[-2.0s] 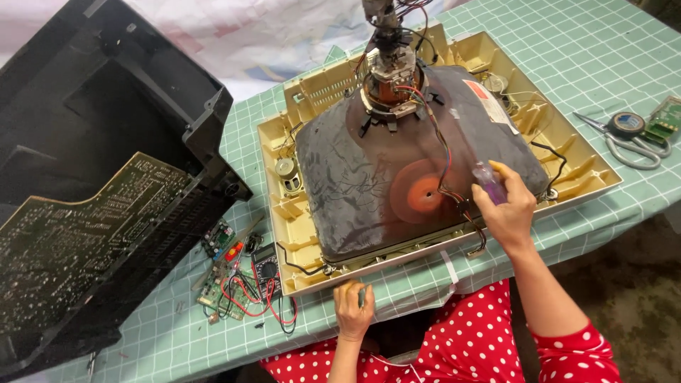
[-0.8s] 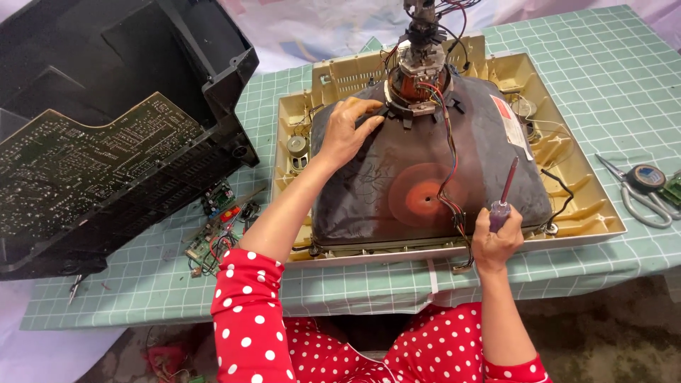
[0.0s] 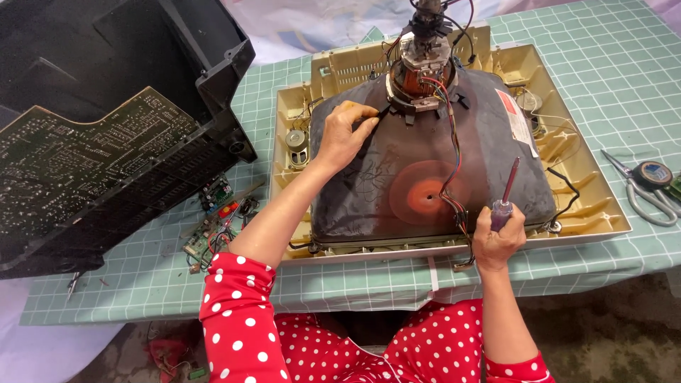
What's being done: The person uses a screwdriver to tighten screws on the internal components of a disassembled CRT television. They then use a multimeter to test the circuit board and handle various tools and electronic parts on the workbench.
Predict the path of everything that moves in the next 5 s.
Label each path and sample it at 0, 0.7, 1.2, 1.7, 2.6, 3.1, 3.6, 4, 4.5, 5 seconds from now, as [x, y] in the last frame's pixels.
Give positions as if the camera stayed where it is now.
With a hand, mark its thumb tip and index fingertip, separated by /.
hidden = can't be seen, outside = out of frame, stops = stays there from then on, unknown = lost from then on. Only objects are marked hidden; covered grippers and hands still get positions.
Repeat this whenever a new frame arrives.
left hand: [376, 119]/[377, 111] [360, 134]/[377, 117] [390, 111]/[383, 96] [393, 110]/[393, 86] [418, 121]/[393, 118] [418, 121]/[403, 120] [438, 129]/[446, 118] [416, 173]/[430, 162] [315, 232]/[308, 222] [308, 231]/[294, 220]

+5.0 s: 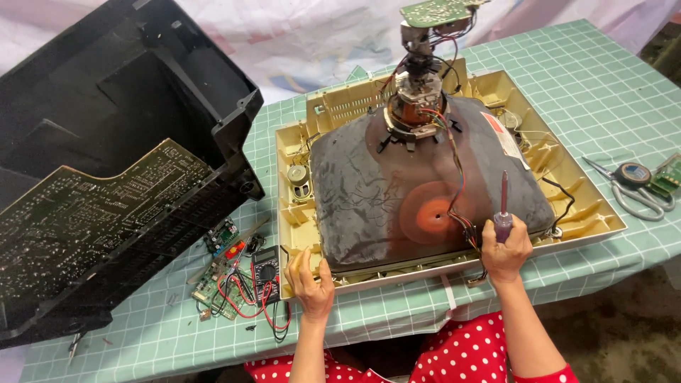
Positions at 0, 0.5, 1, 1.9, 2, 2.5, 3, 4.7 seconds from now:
purple-handled screwdriver: [503, 214] [503, 215] [502, 216] [502, 217] [501, 217] [501, 214] [513, 214] [679, 191]
right hand: [492, 221]/[508, 217] [491, 222]/[507, 217] [490, 222]/[505, 219] [489, 222]/[504, 218] [489, 222]/[504, 218] [489, 221]/[504, 216] [498, 219]/[512, 213] [668, 208]/outside

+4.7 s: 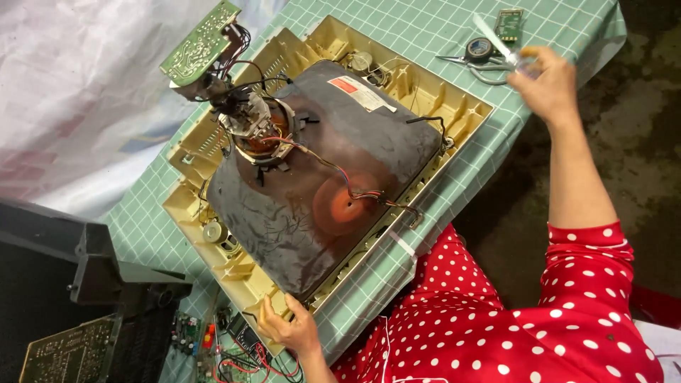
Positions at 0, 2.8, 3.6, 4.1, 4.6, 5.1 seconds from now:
red multimeter probe with lead: hidden [212, 380] outside outside [324, 370] [272, 350]
black multimeter probe with lead: hidden [238, 359] outside outside [293, 333] [314, 306]
left hand: [285, 296]/[268, 297] [235, 379]/[214, 381] outside outside/[282, 381] [342, 354]/[348, 355] [310, 373]/[313, 366]

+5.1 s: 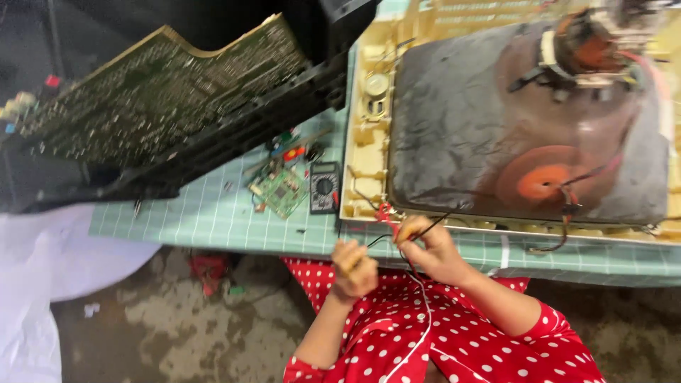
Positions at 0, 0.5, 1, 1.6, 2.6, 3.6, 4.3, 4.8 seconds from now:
red multimeter probe with lead: [385, 220] [375, 221] [369, 207] [364, 209] [431, 244] [423, 243] [292, 188] [328, 175]
black multimeter probe with lead: [431, 226] [430, 257] [428, 237] [451, 242] [404, 242] [411, 221] [295, 198] [318, 183]
left hand: [377, 262]/[383, 260] [374, 245]/[381, 241] [366, 236]/[373, 236] [350, 233]/[355, 231] [401, 258]/[410, 262] [399, 257]/[410, 265] [286, 211]/[299, 210] [334, 186]/[317, 181]
right hand: [397, 245]/[399, 241] [399, 271]/[394, 271] [417, 263]/[411, 266] [440, 254]/[429, 257] [411, 262]/[412, 247] [401, 263]/[400, 242] [409, 256]/[404, 244] [436, 252]/[432, 245]

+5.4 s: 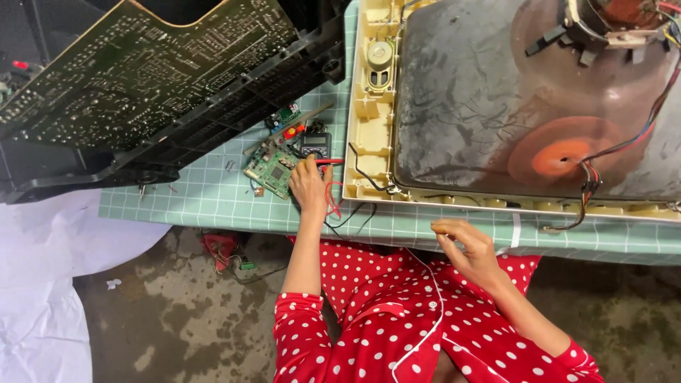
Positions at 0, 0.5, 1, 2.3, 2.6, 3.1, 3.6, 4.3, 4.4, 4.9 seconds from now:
small green circuit module: hidden outside outside outside outside outside outside [328, 206] [283, 200] [208, 178]
left hand: [331, 168]/[312, 157] [322, 171]/[317, 157] [334, 171]/[327, 162] [340, 175]/[331, 166] [340, 176]/[331, 167] [337, 182]/[326, 174] [401, 203]/[403, 190] [342, 218]/[329, 201] [296, 210]/[280, 200] [215, 183]/[204, 186]
right hand: [438, 233]/[432, 228] [483, 235]/[478, 230] outside outside outside outside outside [399, 260]/[406, 213] [421, 243]/[431, 203] [472, 233]/[481, 208]

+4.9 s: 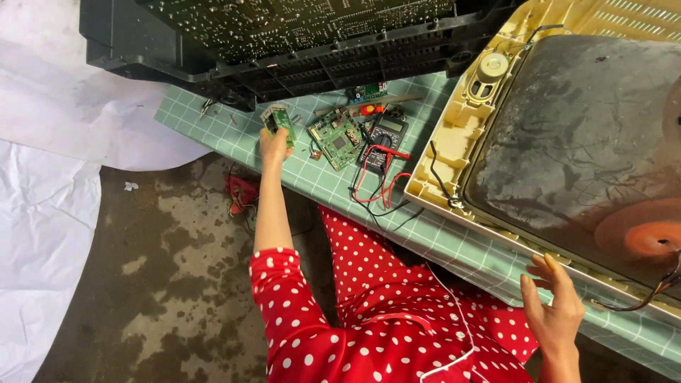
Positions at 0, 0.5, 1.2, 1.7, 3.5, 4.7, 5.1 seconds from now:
grey-handled scissors: outside outside outside outside hidden [321, 173] [270, 150]
black electrical tape roll: outside outside outside outside hidden [345, 149] [406, 108]
left hand: [282, 131]/[269, 130] [293, 123]/[270, 115] [356, 155]/[347, 148] [411, 177]/[404, 169] [457, 213]/[461, 207] [319, 171]/[320, 163] [273, 147]/[275, 138]
right hand: [525, 278]/[547, 258] [516, 282]/[531, 258] outside outside unknown

